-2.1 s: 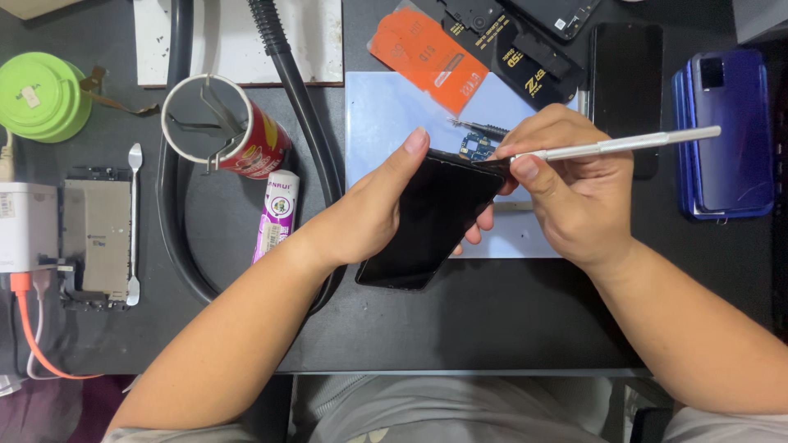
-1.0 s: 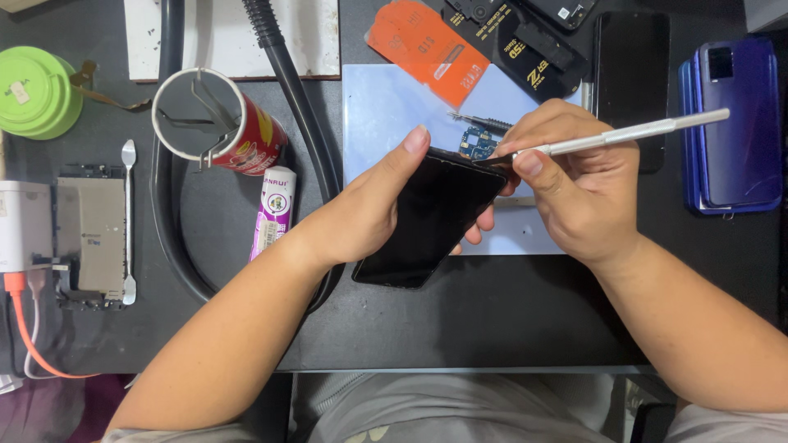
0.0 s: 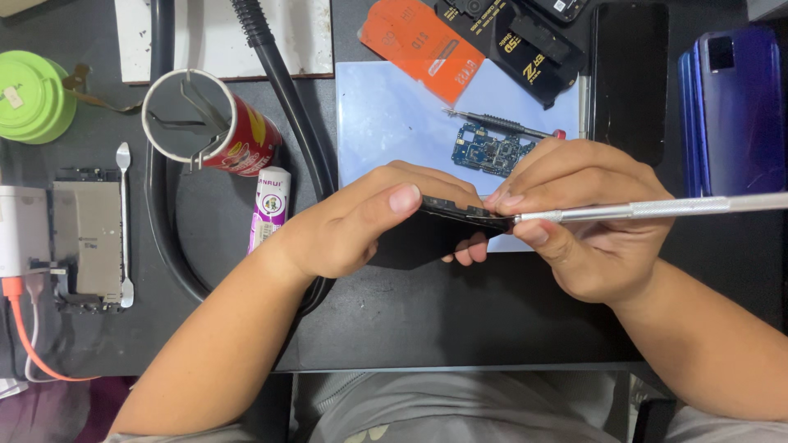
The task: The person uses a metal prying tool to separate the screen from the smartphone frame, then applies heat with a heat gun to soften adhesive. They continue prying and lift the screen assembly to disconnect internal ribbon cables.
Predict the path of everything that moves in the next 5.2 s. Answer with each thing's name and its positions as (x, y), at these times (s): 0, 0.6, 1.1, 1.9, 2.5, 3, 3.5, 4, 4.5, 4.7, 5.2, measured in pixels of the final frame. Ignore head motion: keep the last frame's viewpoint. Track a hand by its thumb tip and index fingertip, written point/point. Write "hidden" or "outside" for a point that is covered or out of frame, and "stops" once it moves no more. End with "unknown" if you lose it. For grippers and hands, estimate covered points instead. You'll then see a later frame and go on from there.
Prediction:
black smartphone: (433, 234) (431, 233) (439, 235) (436, 236) (409, 198) (410, 198) (422, 208) (423, 214) stops
silver metal prying knife: (646, 209) (642, 208) (648, 238) (644, 243) (579, 101) (523, 124) hidden hidden hidden hidden hidden
left hand: (408, 186)/(484, 230) (411, 183)/(481, 232) (414, 171)/(494, 220) (414, 167)/(492, 226) (378, 81)/(478, 138) (392, 95)/(474, 145) (407, 122)/(485, 170) (410, 129)/(490, 178) stops
right hand: (518, 220)/(520, 207) (520, 217)/(521, 204) (517, 221)/(525, 202) (515, 221)/(522, 202) (580, 90)/(602, 65) (543, 133)/(528, 114) (499, 150)/(495, 137) (501, 153)/(493, 142) (501, 156)/(495, 146) stops

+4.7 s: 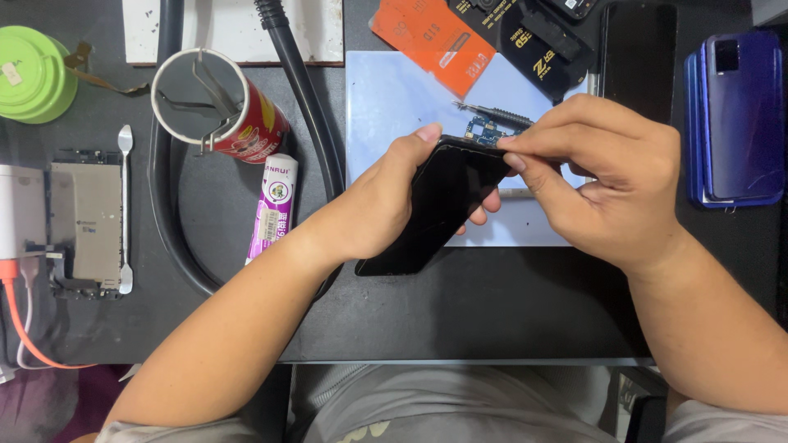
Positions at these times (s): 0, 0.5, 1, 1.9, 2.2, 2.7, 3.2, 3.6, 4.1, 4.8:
black smartphone: (436, 206) (436, 207) (436, 207) (437, 209) (438, 211) (440, 214) (437, 217) (437, 219) stops
left hand: (429, 124)/(499, 175) (429, 124)/(499, 176) (428, 125)/(500, 177) (429, 128)/(495, 182) (432, 132)/(496, 185) (440, 138)/(501, 188) (437, 140)/(501, 189) (440, 143)/(500, 201) stops
right hand: (515, 148)/(511, 138) (515, 150)/(511, 139) (513, 151)/(509, 141) (511, 152)/(507, 142) (508, 156)/(502, 147) (512, 167)/(510, 153) (512, 174)/(508, 160) (510, 181)/(507, 165) (513, 186)/(509, 171) (510, 173)/(515, 161)

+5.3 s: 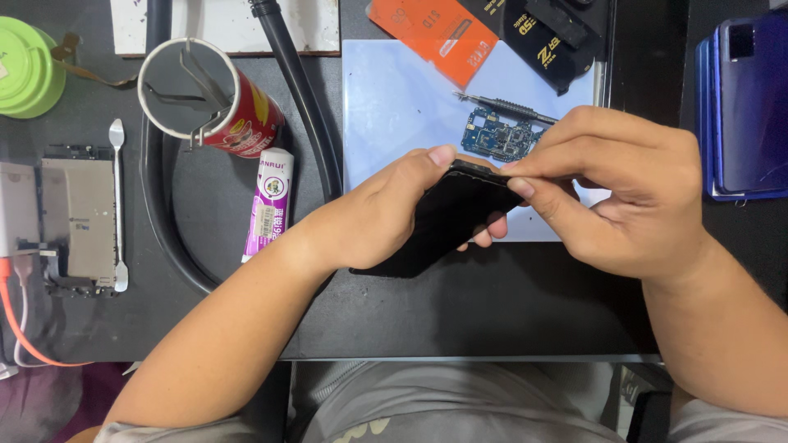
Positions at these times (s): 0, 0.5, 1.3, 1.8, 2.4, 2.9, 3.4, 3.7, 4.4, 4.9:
left hand: (448, 146)/(511, 197) (451, 150)/(515, 203) (450, 162)/(518, 205) (450, 161)/(517, 211) (452, 163)/(512, 219) (454, 178)/(518, 221) (455, 166)/(514, 212) (458, 170)/(515, 225) (453, 166)/(519, 203) (452, 169)/(519, 206)
right hand: (515, 175)/(519, 163) (515, 182)/(517, 166) (526, 191)/(526, 176) (527, 184)/(527, 171) (526, 184)/(526, 176) (529, 203)/(523, 189) (521, 186)/(529, 174) (525, 191)/(528, 185) (529, 188)/(531, 182) (535, 192)/(533, 176)

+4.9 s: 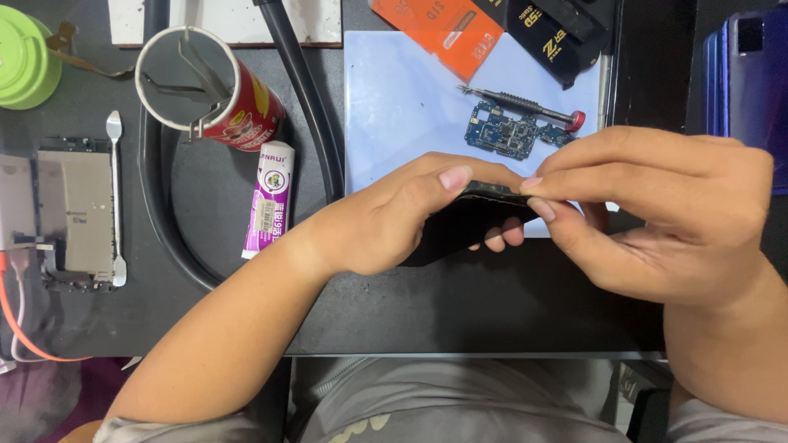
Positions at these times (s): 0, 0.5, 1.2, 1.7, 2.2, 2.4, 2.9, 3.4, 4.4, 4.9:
black smartphone: (458, 224) (460, 224) (460, 227) (458, 228) (467, 239) (458, 201) (458, 199) (455, 214) (462, 217) (455, 236)
silver metal prying knife: hidden hidden (575, 187) (550, 194) (629, 209) (583, 173) hidden hidden hidden hidden
left hand: (462, 162)/(529, 200) (452, 169)/(521, 210) (462, 151)/(529, 211) (471, 148)/(524, 211) (449, 164)/(533, 238) (432, 145)/(523, 178) (442, 142)/(524, 176) (449, 158)/(521, 202) (465, 160)/(527, 206) (464, 181)/(518, 229)
right hand: (547, 186)/(545, 170) (550, 187)/(555, 174) (518, 209)/(533, 159) (519, 175)/(531, 164) (596, 188)/(613, 190) (568, 167)/(600, 152) (557, 152)/(568, 136) (551, 178)/(558, 164) (556, 186)/(558, 172) (558, 223)/(552, 217)

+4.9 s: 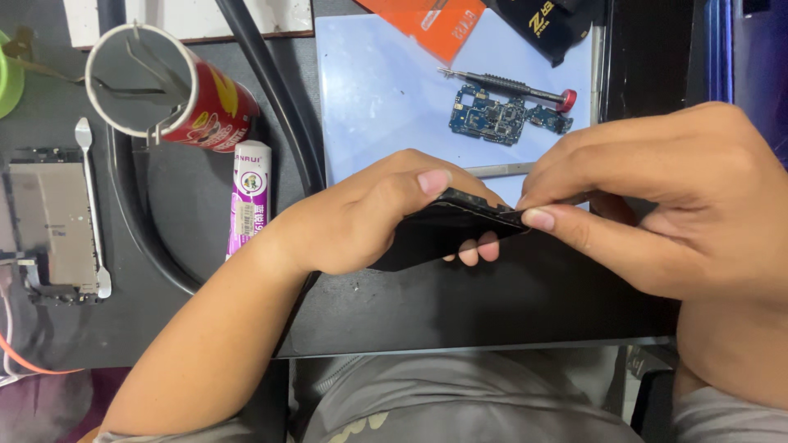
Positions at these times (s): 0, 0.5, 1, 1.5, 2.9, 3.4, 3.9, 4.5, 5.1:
black smartphone: (437, 231) (439, 232) (438, 232) (438, 204) (417, 196) (410, 201) (412, 211) (410, 202) (408, 205)
silver metal prying knife: hidden hidden hidden hidden outside outside outside (614, 16) (614, 20)
left hand: (442, 174)/(505, 220) (441, 178)/(504, 227) (444, 179)/(501, 232) (442, 124)/(497, 191) (389, 85)/(486, 127) (403, 92)/(492, 155) (409, 106)/(487, 171) (392, 94)/(482, 154) (390, 98)/(478, 160)
right hand: (544, 213)/(538, 207) (540, 221)/(537, 212) (539, 221)/(536, 212) (538, 162)/(540, 149) (478, 104)/(463, 64) (494, 78)/(486, 73) (484, 81)/(477, 88) (493, 93)/(494, 93) (492, 98)/(493, 100)

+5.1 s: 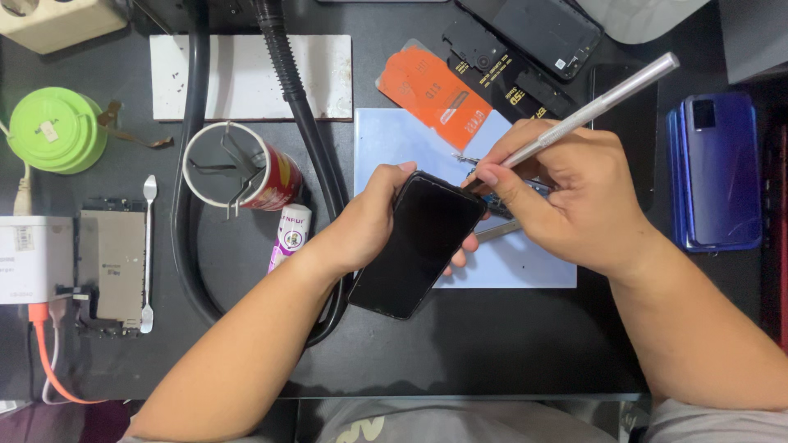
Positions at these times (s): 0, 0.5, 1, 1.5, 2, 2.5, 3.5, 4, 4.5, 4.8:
silver metal prying knife: (570, 123) (572, 123) (537, 106) (542, 112) (583, 113) (572, 149) (563, 122) (542, 121) (535, 125) (580, 167)
left hand: (408, 161)/(475, 211) (407, 165)/(473, 214) (416, 169)/(475, 220) (420, 172)/(482, 243) (409, 161)/(474, 217) (415, 166)/(476, 220) (414, 170)/(472, 222) (418, 174)/(475, 246) (416, 176)/(474, 250) (414, 175)/(472, 237)
right hand: (487, 169)/(487, 169) (493, 171)/(490, 172) (488, 169)/(482, 170) (492, 172)/(485, 170) (498, 171)/(499, 167) (488, 189)/(493, 177) (489, 189)/(493, 186) (495, 189)/(490, 187) (488, 191)/(486, 191) (491, 209)/(500, 200)

